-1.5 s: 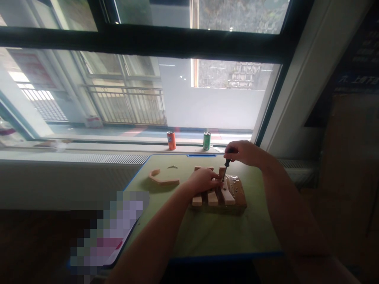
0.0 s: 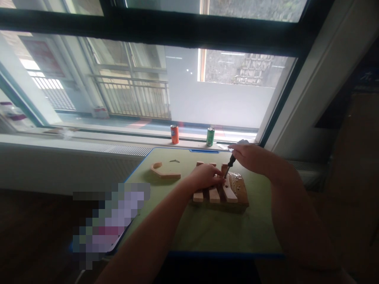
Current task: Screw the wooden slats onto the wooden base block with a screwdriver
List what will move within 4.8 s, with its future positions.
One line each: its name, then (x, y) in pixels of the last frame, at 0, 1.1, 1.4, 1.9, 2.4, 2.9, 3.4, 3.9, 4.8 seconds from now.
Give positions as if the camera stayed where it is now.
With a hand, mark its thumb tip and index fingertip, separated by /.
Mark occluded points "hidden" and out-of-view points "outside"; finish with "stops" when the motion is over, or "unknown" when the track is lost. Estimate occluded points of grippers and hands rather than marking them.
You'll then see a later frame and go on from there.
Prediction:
right hand: (232, 152)/(229, 155) (229, 153)/(230, 152) (230, 153)/(240, 157) (231, 152)/(238, 157) (229, 154)/(238, 157) (231, 153)/(239, 158) (229, 152)/(238, 157) (229, 154)/(240, 161) (232, 155)/(238, 161)

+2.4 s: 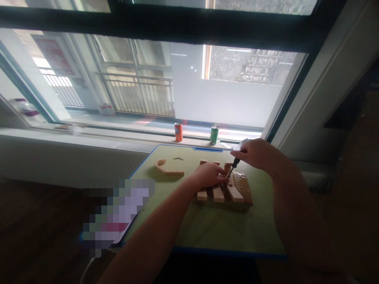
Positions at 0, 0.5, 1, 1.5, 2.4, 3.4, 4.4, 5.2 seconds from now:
right hand: (234, 153)/(243, 157) (236, 152)/(244, 157) (234, 151)/(243, 157) (234, 153)/(245, 160) (237, 154)/(243, 160) (234, 155)/(241, 159) (239, 153)/(237, 153) (225, 152)/(232, 151)

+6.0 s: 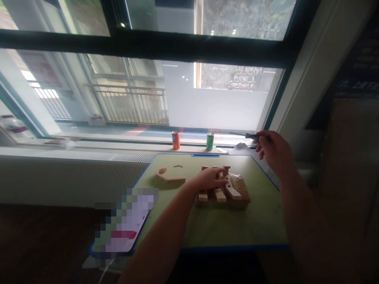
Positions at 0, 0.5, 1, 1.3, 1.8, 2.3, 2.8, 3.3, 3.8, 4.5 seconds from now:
black-handled screwdriver: (251, 136) (250, 167) (246, 168) (246, 167) (244, 169) (244, 168) (210, 170) (206, 169) stops
left hand: (227, 182)/(227, 174) (226, 178)/(224, 175) (220, 174)/(221, 169) (212, 177)/(219, 171) (203, 183)/(198, 185) (201, 178)/(197, 182) (203, 181)/(203, 171) (202, 181)/(203, 174) stops
right hand: (261, 141)/(257, 137) (257, 166)/(253, 168) (251, 166)/(249, 167) (251, 167)/(248, 168) (250, 167)/(247, 169) (251, 165)/(249, 168) (211, 162)/(211, 166) (208, 161)/(209, 166) (206, 158)/(210, 164) (198, 161)/(203, 161)

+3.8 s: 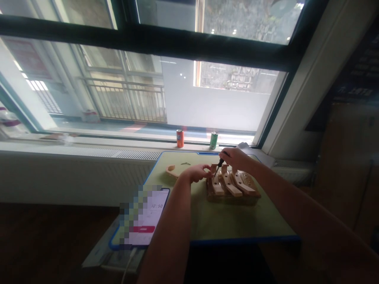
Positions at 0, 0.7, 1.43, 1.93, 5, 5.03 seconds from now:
black-handled screwdriver: (220, 163) (218, 164) (218, 163) (218, 166) (254, 167) (253, 166)
left hand: (215, 175)/(212, 171) (215, 175)/(212, 170) (214, 175)/(213, 171) (214, 175)/(213, 171) (239, 181)/(244, 180) (239, 181)/(245, 180)
right hand: (220, 154)/(223, 160) (213, 157)/(216, 157) (215, 157)/(219, 160) (210, 159)/(217, 158) (260, 163)/(258, 168) (260, 163)/(258, 168)

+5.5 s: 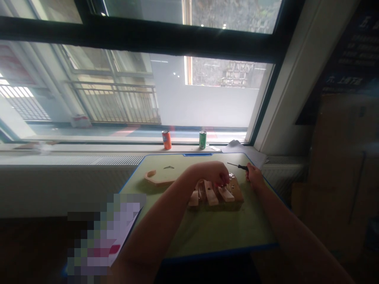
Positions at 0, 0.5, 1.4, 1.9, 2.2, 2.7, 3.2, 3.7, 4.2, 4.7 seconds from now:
black-handled screwdriver: (242, 167) (240, 166) (235, 164) (232, 167) (231, 168) (223, 164) (227, 169) (226, 169) stops
left hand: (221, 185)/(228, 185) (223, 187)/(227, 186) (223, 192)/(224, 185) (222, 191)/(225, 188) (222, 191)/(225, 188) (222, 192)/(224, 187) (224, 176)/(221, 170) (226, 177)/(227, 171) (226, 176)/(229, 172) (226, 179)/(228, 175)

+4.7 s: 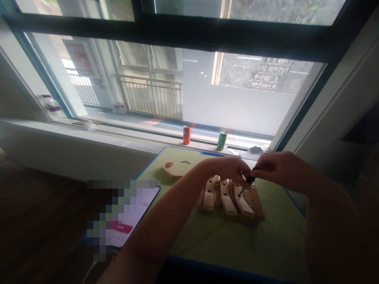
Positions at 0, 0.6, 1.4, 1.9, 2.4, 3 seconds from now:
left hand: (249, 188)/(251, 184) (249, 187)/(252, 182) (252, 191)/(253, 184) (254, 187)/(248, 182) (250, 190)/(249, 183) (248, 194)/(251, 193)
right hand: (253, 172)/(258, 174) (253, 174)/(265, 175) (254, 175)/(266, 179) (252, 172)/(265, 178) (254, 174)/(264, 177) (251, 179)/(252, 182)

